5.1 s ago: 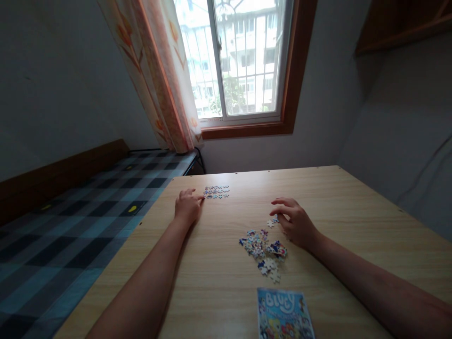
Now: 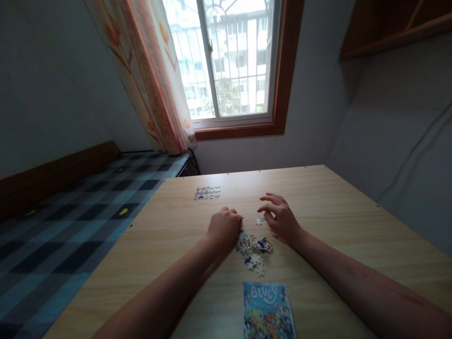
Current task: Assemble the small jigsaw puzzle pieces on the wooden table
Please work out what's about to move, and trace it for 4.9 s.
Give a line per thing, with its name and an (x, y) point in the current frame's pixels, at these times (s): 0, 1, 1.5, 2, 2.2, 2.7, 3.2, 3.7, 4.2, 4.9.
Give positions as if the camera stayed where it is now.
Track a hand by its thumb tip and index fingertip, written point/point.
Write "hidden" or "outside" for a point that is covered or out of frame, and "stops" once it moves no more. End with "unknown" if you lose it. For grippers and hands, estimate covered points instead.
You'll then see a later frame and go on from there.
purple jigsaw piece: (242, 220) (195, 204) stops
left hand: (236, 223)/(238, 226) (194, 205)/(196, 206) (187, 207)/(192, 203) (191, 205)/(196, 205) (189, 205)/(195, 203) (232, 235)/(235, 236) (228, 234)/(232, 234) (226, 234)/(239, 238) (220, 222)/(229, 223) (225, 234)/(237, 237)
right hand: (268, 212)/(258, 213) (268, 212)/(259, 216) (267, 213)/(259, 216) (268, 212)/(260, 215) (268, 211)/(259, 214) (265, 225)/(254, 229) (263, 234)/(246, 233) (263, 231)/(250, 231) (263, 230)/(251, 230) (263, 233)/(248, 234)

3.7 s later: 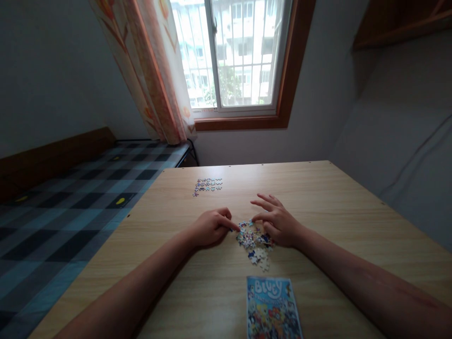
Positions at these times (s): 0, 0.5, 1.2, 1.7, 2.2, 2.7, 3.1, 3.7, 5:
whitish jigsaw piece: hidden hidden hidden (238, 235) (236, 235) (217, 226) (204, 208) (200, 196) (199, 195)
left hand: (228, 227)/(241, 231) (222, 214)/(230, 215) (226, 227)/(239, 231) (236, 239)/(240, 236) (234, 239)/(239, 236) (211, 223)/(221, 225) (197, 212)/(200, 214) (207, 209)/(203, 202) (205, 206)/(199, 199)
right hand: (266, 225)/(252, 225) (266, 224)/(253, 223) (266, 226)/(251, 227) (257, 235)/(248, 235) (256, 235)/(251, 235) (259, 216)/(257, 218) (261, 213)/(259, 215) stops

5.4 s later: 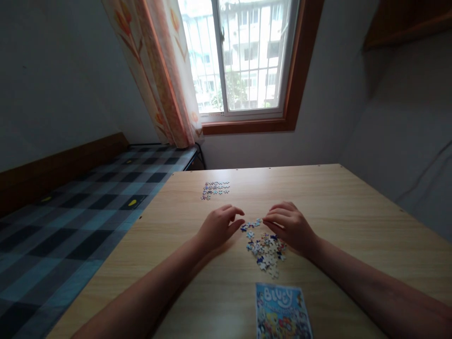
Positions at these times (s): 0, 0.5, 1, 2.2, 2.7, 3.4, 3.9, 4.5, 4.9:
white patterned jigsaw piece: (262, 220) (256, 230) (243, 221) (243, 225) (243, 225) (243, 225) (243, 225) hidden hidden
left hand: (242, 221)/(242, 218) (256, 234)/(255, 230) (242, 223)/(241, 221) (241, 224)/(241, 227) (240, 222)/(240, 225) (233, 217)/(237, 218) (235, 218)/(239, 219) (240, 231)/(246, 233) (243, 234)/(247, 235)
right hand: (265, 223)/(264, 224) (263, 236)/(258, 236) (276, 215)/(269, 215) (287, 213)/(275, 215) (286, 206)/(279, 200) (291, 234)/(283, 226) (294, 218)/(293, 216) (289, 211)/(287, 211) (287, 214)/(284, 215)

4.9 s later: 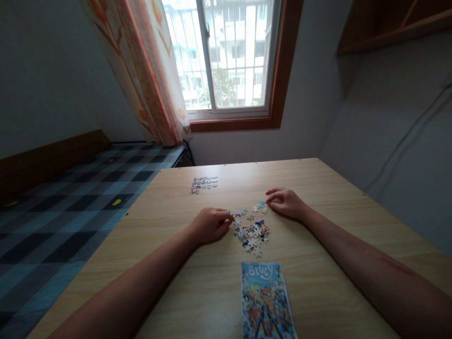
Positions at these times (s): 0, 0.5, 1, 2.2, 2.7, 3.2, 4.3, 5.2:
red multicolored jigsaw piece: hidden hidden (267, 229) (277, 230) stops
light multicolored jigsaw piece: hidden hidden hidden (263, 221) (243, 214) (237, 213) (202, 195) (201, 193)
left hand: (229, 224)/(234, 225) (230, 224)/(236, 224) (236, 229)/(238, 227) (235, 224)/(236, 223) (239, 222)/(241, 212) (233, 215)/(235, 210) (198, 206)/(202, 201) (205, 201)/(202, 195)
right hand: (270, 204)/(267, 205) (262, 213)/(263, 216) (268, 233)/(269, 232) (267, 222)/(266, 227) (246, 216)/(247, 219) (248, 211)/(248, 215) (277, 189)/(276, 192) (275, 191)/(273, 194)

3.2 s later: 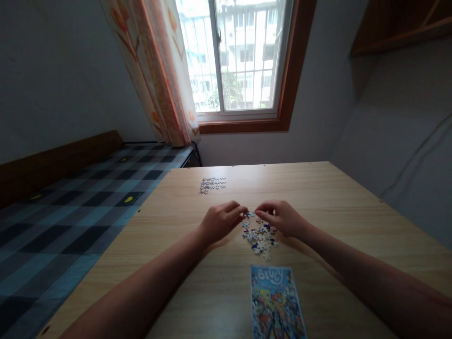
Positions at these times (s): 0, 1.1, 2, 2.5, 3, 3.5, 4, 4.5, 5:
light multicolored jigsaw piece: (246, 213) (212, 194) stops
left hand: (243, 216)/(244, 210) (207, 205)/(210, 200) (214, 200)/(211, 195) (215, 200)/(211, 194) (219, 201)/(217, 193) (235, 217)/(226, 223) (235, 218)/(227, 224) (252, 246)/(239, 245) (252, 245)/(241, 244)
right hand: (258, 211)/(257, 216) (287, 191)/(285, 194) (285, 192)/(282, 196) (285, 192)/(283, 196) (280, 196)/(278, 200) (269, 242)/(263, 243) (271, 245)/(264, 244) (281, 237)/(279, 241) (272, 246)/(262, 252)

